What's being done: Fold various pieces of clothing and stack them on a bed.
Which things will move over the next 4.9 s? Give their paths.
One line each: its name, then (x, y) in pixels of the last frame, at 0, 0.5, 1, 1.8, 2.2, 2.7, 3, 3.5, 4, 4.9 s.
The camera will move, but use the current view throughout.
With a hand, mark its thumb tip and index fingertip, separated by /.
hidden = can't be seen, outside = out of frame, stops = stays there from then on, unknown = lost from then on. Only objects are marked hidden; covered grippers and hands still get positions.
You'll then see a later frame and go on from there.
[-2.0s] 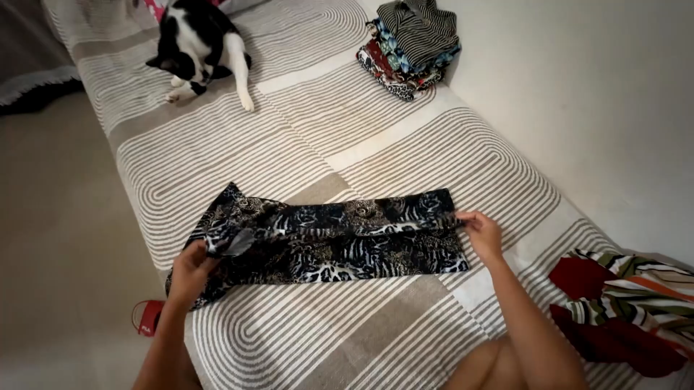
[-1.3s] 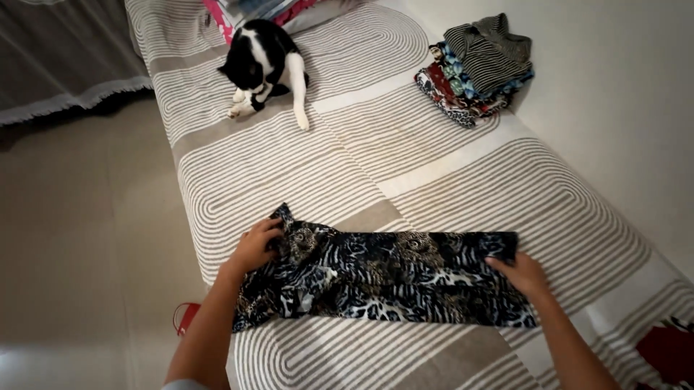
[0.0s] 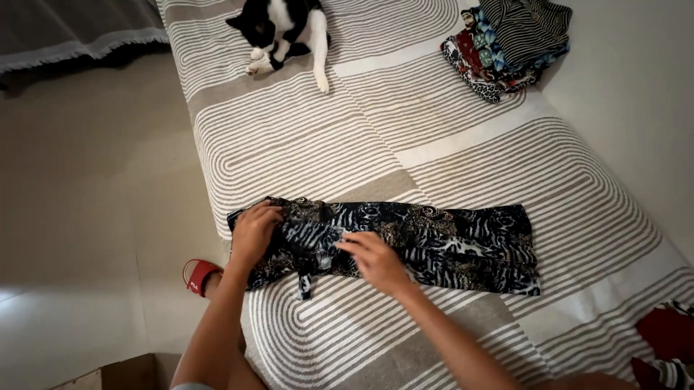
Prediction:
black animal-print shirt: (385, 244) (390, 247) (391, 241) (360, 249) (365, 250) (339, 254) (332, 237) (316, 247) (365, 246) (361, 251)
left hand: (275, 225)/(280, 220) (301, 283)/(310, 262) (309, 225)/(296, 207) (427, 273)/(429, 244) (469, 283)/(467, 254) (384, 243)/(390, 246) (315, 237)/(320, 232) (261, 249)/(256, 228) (289, 241)/(286, 223) (361, 242)/(356, 235)
right hand: (352, 254)/(337, 244) (343, 267)/(343, 259) (345, 224)/(341, 209) (514, 249)/(523, 255) (501, 258)/(520, 238) (445, 253)/(440, 226) (437, 249)/(438, 231) (378, 241)/(390, 238) (425, 239)/(429, 236) (408, 244)/(406, 231)

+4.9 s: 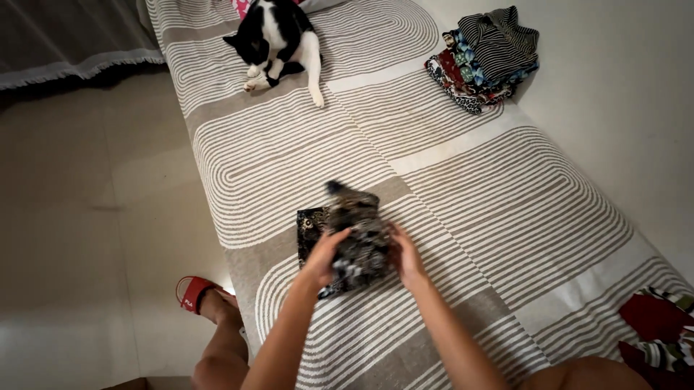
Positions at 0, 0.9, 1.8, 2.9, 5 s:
black animal-print shirt: (350, 241) (365, 239) (367, 235) (386, 270) (489, 29)
left hand: (349, 230)/(344, 226) (349, 242)/(343, 232) (349, 253)/(340, 241) (363, 268)/(360, 261) (398, 214)/(396, 205)
right hand: (393, 232)/(391, 221) (361, 270)/(362, 248) (371, 228)/(392, 208) (411, 257)/(412, 263) (506, 58)/(498, 64)

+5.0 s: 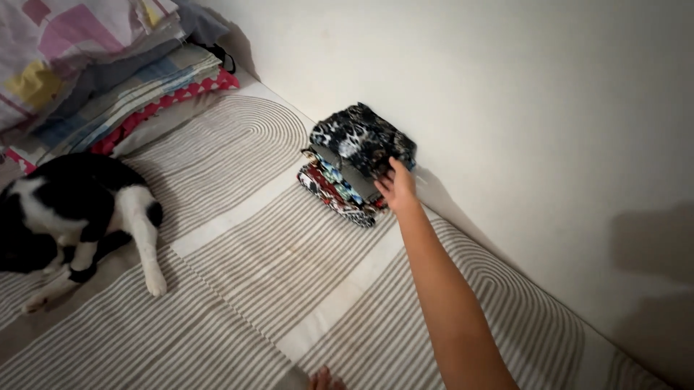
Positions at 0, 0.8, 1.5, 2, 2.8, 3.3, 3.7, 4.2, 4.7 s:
black animal-print shirt: (361, 139) (367, 165) stops
left hand: (334, 379)/(328, 365) outside/(446, 380) outside outside outside outside outside outside unknown
right hand: (393, 159)/(388, 160) outside/(582, 367) outside unknown

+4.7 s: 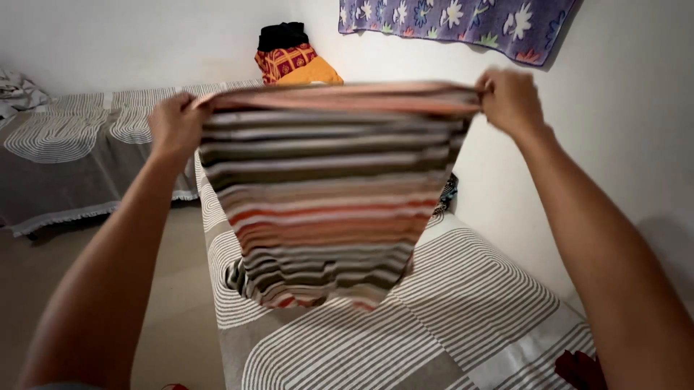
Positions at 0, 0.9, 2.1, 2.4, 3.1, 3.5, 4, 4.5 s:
multicolor striped shirt: (331, 195) (339, 190) (290, 221) (329, 276) (351, 302) (365, 297) (367, 297) (363, 302)
left hand: (210, 107)/(210, 112) (202, 123)/(187, 121) (303, 246)/(308, 253) (412, 317)/(406, 329) outside/(461, 384) (469, 374)/(465, 360) (345, 375)/(338, 366) (239, 344)/(250, 340)
right hand: (486, 92)/(478, 89) (503, 78)/(507, 68) (388, 145)/(385, 142) (431, 218)/(424, 215) (455, 271)/(449, 257) outside/(456, 355) (496, 384)/(477, 365) (487, 382)/(473, 375)

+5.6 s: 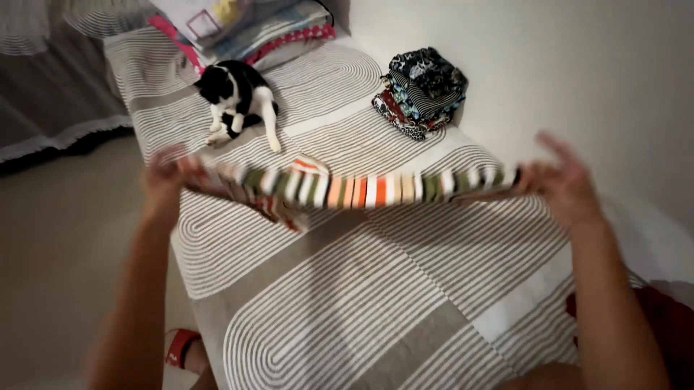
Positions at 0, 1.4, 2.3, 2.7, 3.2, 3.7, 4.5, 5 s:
multicolor striped shirt: (347, 191) (327, 165) (340, 247) (333, 236) (318, 218) (319, 243) (325, 148) (333, 225)
left hand: (187, 163)/(183, 148) (146, 165)/(131, 151) (231, 325)/(223, 308) (212, 296)/(204, 281) (158, 221)/(138, 207) (103, 182)/(77, 169) (160, 178)/(151, 163) (205, 291)/(202, 280)
right hand: (523, 176)/(531, 143) (538, 145)/(545, 119) (471, 284)/(466, 260) (461, 248)/(461, 220) (482, 176)/(485, 149) (507, 149)/(501, 127) (513, 130)/(513, 117) (466, 254)/(464, 244)

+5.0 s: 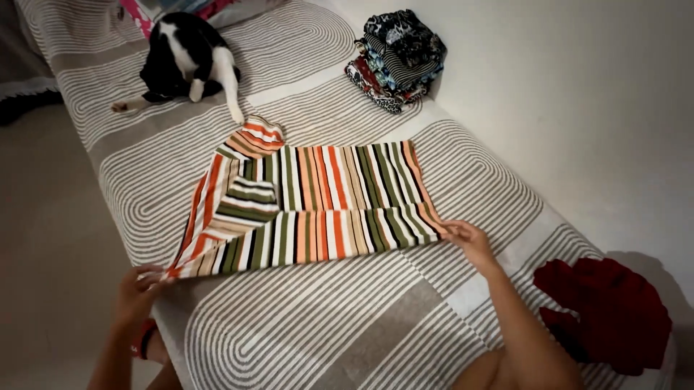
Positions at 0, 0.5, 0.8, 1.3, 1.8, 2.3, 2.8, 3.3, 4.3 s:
left hand: (166, 280)/(161, 268) (187, 299)/(182, 292) (185, 302)/(178, 296) (185, 303)/(173, 299) (306, 227)/(304, 216) (304, 224)/(300, 221) (288, 258)/(274, 235) (234, 259)/(216, 237) (238, 243)/(246, 248)
right hand: (447, 236)/(444, 225) (455, 249)/(449, 228) (453, 252)/(446, 225) (448, 249)/(440, 221) (437, 246)/(438, 220) (433, 246)/(435, 219) (400, 240)/(410, 213) (320, 208)/(319, 191) (280, 258)/(265, 247)

